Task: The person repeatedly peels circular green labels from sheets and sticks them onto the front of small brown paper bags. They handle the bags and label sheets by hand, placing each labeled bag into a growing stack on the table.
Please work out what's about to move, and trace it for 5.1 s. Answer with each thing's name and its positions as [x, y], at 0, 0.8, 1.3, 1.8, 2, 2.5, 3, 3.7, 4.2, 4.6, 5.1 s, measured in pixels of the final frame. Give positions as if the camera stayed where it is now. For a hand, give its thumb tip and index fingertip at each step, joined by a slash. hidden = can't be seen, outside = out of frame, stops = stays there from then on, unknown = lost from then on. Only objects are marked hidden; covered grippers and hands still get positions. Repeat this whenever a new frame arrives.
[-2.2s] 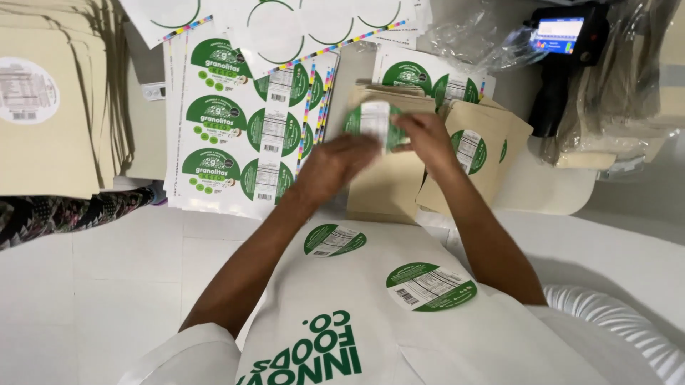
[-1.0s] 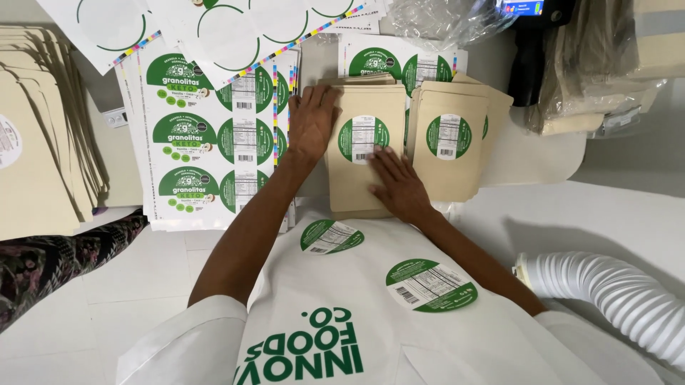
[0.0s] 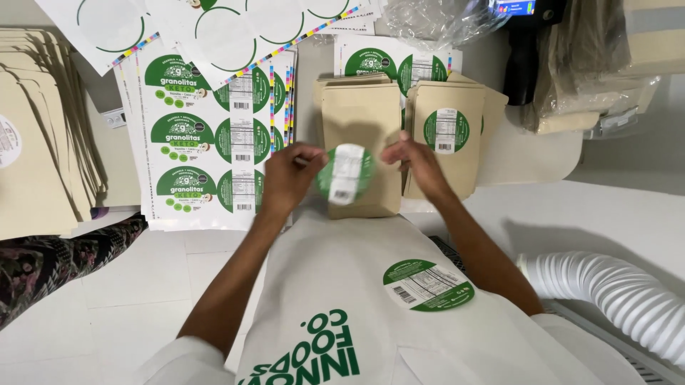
round green label: [345, 174] [361, 136] [422, 126] [452, 126] [452, 126] [452, 126] [452, 126] hidden hidden hidden hidden
round green label: [428, 286] [428, 286] [428, 286] [383, 168] [368, 140] [362, 134] [372, 142] [455, 118] stops
round green label: [242, 190] [242, 190] [242, 190] [242, 190] [242, 190] [242, 190] [242, 190] [261, 186] [323, 172] [299, 148] [440, 286]
round green label: [243, 140] [243, 140] [243, 140] [243, 140] [243, 140] [243, 140] [243, 140] [257, 139] [316, 128] [329, 107] [328, 120]
round green label: [242, 90] [242, 90] [242, 90] [242, 90] [242, 90] [242, 90] [242, 90] [249, 92] [292, 87] [298, 80] [298, 84]
brown paper bag: [362, 148] [362, 148] [424, 137] [452, 139] [452, 139] [452, 139] [452, 139] hidden hidden hidden hidden
brown paper bag: hidden hidden [362, 145] [362, 145] [362, 145] [362, 145] [371, 157] [456, 132] stops
sheet of green labels: [211, 134] [211, 134] [211, 134] [211, 134] [211, 134] [211, 134] [211, 134] [224, 140] [285, 146] [293, 143] [299, 144]
left hand: [325, 157]/[321, 155] [336, 111]/[332, 92] [402, 192]/[377, 181] [362, 145]/[362, 142] [351, 118]/[349, 123] [341, 107]/[335, 89] [352, 122]/[345, 117] [275, 207]/[274, 207] [329, 194]/[327, 185] [261, 157]/[264, 151] [356, 155]/[345, 127]
right hand: [404, 131]/[383, 154] [343, 155]/[335, 136] [455, 150]/[456, 145] [441, 124]/[407, 141] [388, 121]/[385, 132] [371, 122]/[378, 113] [391, 161]/[410, 153] [383, 149]/[381, 147] [329, 190]/[325, 187] [370, 177]/[362, 171] [353, 148]/[345, 139]

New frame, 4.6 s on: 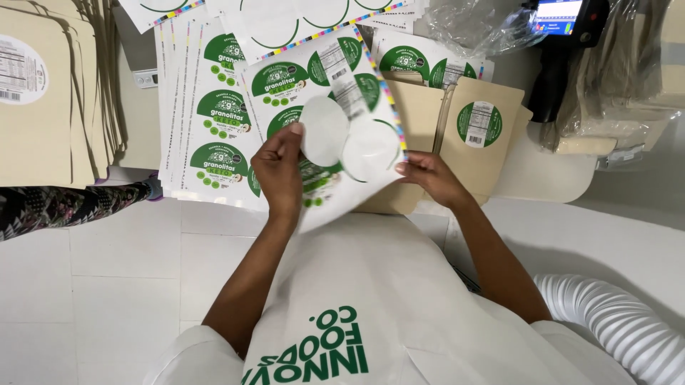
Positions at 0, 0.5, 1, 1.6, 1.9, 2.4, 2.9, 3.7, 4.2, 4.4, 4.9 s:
round green label: [323, 130] [445, 287] stops
round green label: [355, 96] [352, 109] [368, 106] [336, 235] [336, 235] [336, 235] [336, 235] [336, 235] [336, 235] [336, 235] [372, 165]
round green label: [335, 61] [335, 64] [353, 34] [419, 44] [407, 62] outside [383, 102] [400, 124] [406, 126] [426, 127] [488, 117]
brown paper bag: [415, 134] [415, 134] [415, 134] [415, 134] [415, 134] [415, 134] [415, 134] [415, 134] [430, 120] [435, 134] [486, 130]
sheet of green labels: [321, 123] [328, 124] [340, 109] [383, 112] [366, 105] [362, 70] [326, 10] stops
left hand: [298, 127]/[301, 122] [391, 139]/[381, 111] [355, 115]/[358, 109] [358, 175]/[356, 131] [397, 99]/[407, 78] outside [380, 133]/[389, 125] [382, 99]/[375, 88] [391, 102]/[384, 90] [376, 144]/[358, 143] [364, 144]/[360, 138]
right hand: [395, 166]/[386, 160] [382, 135]/[376, 125] [393, 137]/[385, 125] [413, 87]/[411, 74] [403, 102]/[400, 87] [404, 47]/[409, 33] [405, 89]/[394, 104] [422, 113]/[434, 128] [416, 154]/[444, 130] [458, 149]/[463, 140] [424, 136]/[406, 150]

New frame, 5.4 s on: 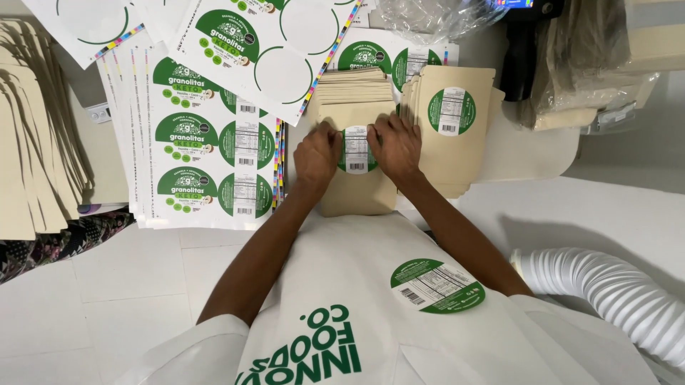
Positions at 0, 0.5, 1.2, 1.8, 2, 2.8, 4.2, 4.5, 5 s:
round green label: [437, 286] [437, 286] [433, 259] [358, 150] [358, 150] [454, 112] [451, 118] stops
round green label: [356, 150] [357, 150] [445, 121] [444, 121] [444, 121] hidden hidden hidden hidden
round green label: [245, 195] [245, 195] [245, 195] [245, 195] [245, 195] [245, 195] [308, 178] [324, 164] [330, 166]
round green label: [246, 144] [246, 144] [246, 144] [246, 144] [246, 144] [246, 144] [296, 138] [311, 129] [314, 127]
round green label: [246, 104] [246, 104] [246, 104] [246, 104] [246, 104] [246, 104] [272, 93] [281, 90] [290, 85]
brown paper bag: [358, 160] [358, 163] [444, 136] [444, 134] [444, 134] hidden hidden hidden hidden
brown paper bag: hidden hidden [358, 160] [358, 160] [358, 160] [453, 121] [449, 133] stops
sheet of green labels: [271, 21] [271, 21] [271, 21] [271, 21] [271, 21] [273, 22] [227, 35] stops
sheet of green labels: [215, 138] [215, 138] [215, 138] [215, 138] [215, 138] [215, 138] [270, 143] [288, 138] [291, 136]
left hand: [338, 136]/[333, 138] [332, 125]/[330, 110] [419, 224]/[425, 213] [345, 131]/[340, 131] [341, 129]/[331, 112] [280, 100]/[269, 115] [333, 228]/[315, 180] [326, 200]/[324, 185] [341, 200]/[334, 186]
right hand: [369, 125]/[380, 136] [366, 176]/[369, 158] [461, 133]/[464, 132] [374, 132]/[382, 146] [376, 132]/[390, 142] [477, 139]/[488, 134] [309, 198]/[304, 202] [323, 193]/[317, 180] [341, 192]/[339, 189]

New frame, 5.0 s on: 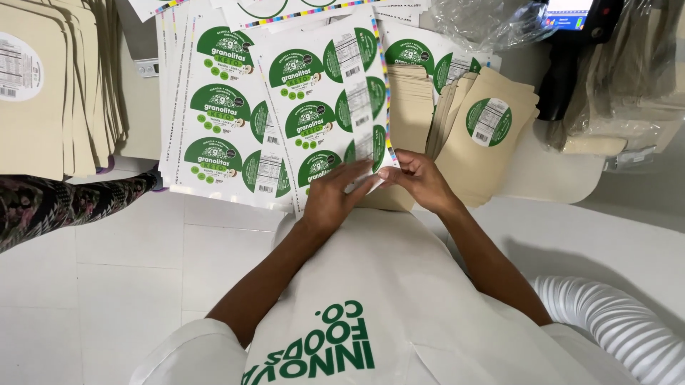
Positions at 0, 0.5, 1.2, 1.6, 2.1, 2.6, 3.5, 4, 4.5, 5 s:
round green label: [365, 149] [343, 127] [444, 275] stops
round green label: [360, 105] [374, 87] [384, 106] [394, 115] [346, 98] [329, 225] stops
round green label: [350, 56] [355, 36] [393, 44] [416, 55] [398, 38] [411, 43] outside [380, 111] [404, 145] [392, 144]
sheet of green labels: [330, 114] [339, 110] [361, 110] [374, 111] [360, 108] [380, 106] [356, 54] outside stops
left hand: [377, 179]/[371, 165] [315, 130]/[320, 123] [395, 136]/[399, 122] [393, 139]/[401, 127] [316, 100]/[322, 97] [371, 134]/[375, 99] outside [385, 143]/[388, 130] [389, 129]/[373, 136] [379, 131]/[374, 130]
right hand: [378, 171]/[375, 169] [405, 166]/[401, 158] [393, 137]/[387, 120] [397, 141]/[393, 129] [415, 144]/[411, 138] [413, 92]/[412, 78] [412, 34]/[416, 22] [402, 101]/[392, 118] [427, 130]/[424, 152] [412, 124]/[414, 138]

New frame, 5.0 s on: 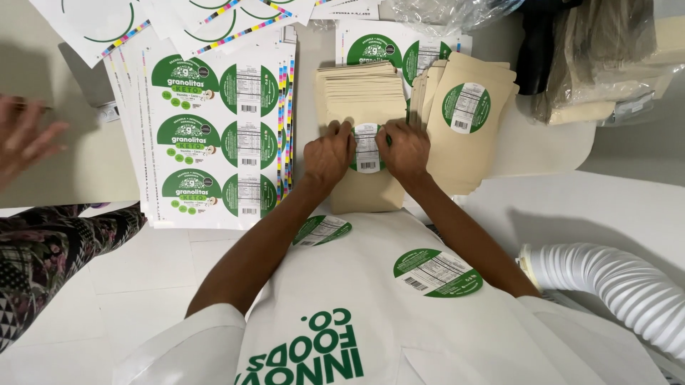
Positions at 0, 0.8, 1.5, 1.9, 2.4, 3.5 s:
round green label: [437, 273] [437, 273] [437, 273] [437, 273] [437, 273] [369, 146]
round green label: [322, 230] [322, 230] [365, 153] [365, 140] [364, 141] [464, 111]
round green label: [367, 148] [377, 151] [463, 114] [463, 114] [463, 114] hidden
brown paper bag: [366, 157] [378, 158] [462, 128] [462, 128] [462, 128] hidden
brown paper bag: hidden hidden [368, 157] [368, 157] [366, 156] [463, 126]
left hand: [352, 137]/[347, 136] [339, 133]/[331, 116] [349, 136]/[343, 136] [349, 122]/[344, 116] [345, 118]/[343, 105] [351, 127]/[346, 136]
right hand: [384, 125]/[388, 138] [410, 161]/[413, 161] [387, 132]/[387, 142] [378, 115]/[389, 121] [373, 178]/[378, 158] [393, 130]/[402, 147]

